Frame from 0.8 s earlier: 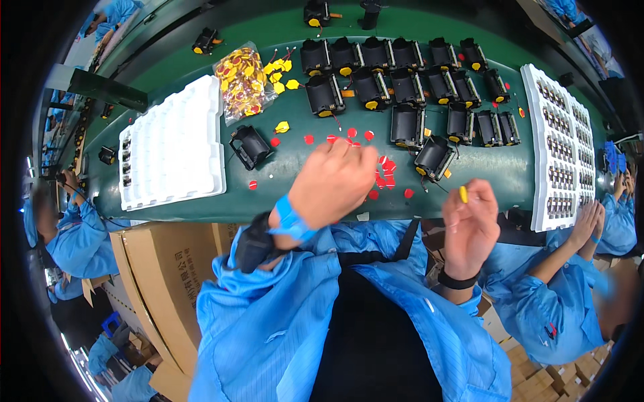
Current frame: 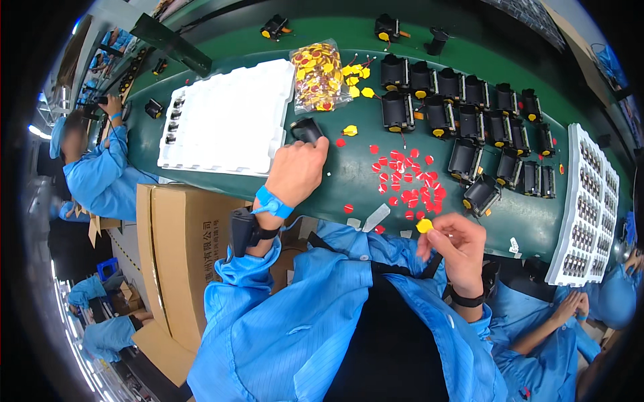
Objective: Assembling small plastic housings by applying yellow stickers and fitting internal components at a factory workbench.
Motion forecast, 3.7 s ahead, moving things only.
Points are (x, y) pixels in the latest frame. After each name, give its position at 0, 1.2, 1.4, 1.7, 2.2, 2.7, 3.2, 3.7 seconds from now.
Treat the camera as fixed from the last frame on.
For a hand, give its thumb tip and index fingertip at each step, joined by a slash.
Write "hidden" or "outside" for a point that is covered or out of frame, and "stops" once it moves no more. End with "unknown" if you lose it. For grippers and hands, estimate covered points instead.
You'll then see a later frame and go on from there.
black plastic housing: (308, 133) (412, 209) (406, 193) (411, 202) (406, 197) (400, 207) (337, 170) (337, 170)
yellow sticker disc: (425, 226) (433, 181) (444, 208) (414, 224) (414, 220) hidden hidden hidden
left hand: (325, 158)/(321, 142) (417, 235)/(426, 208) (408, 224)/(413, 202) (403, 234)/(411, 214) (405, 234)/(395, 222) (388, 243)/(391, 233) (228, 119)/(227, 116) (175, 127)/(175, 122)
right hand: (431, 234)/(429, 232) (434, 190)/(438, 185) (464, 207)/(468, 205) (426, 231)/(433, 231) (421, 223)/(425, 208) (403, 242)/(419, 180) (439, 218)/(435, 206) (414, 225)/(408, 218)

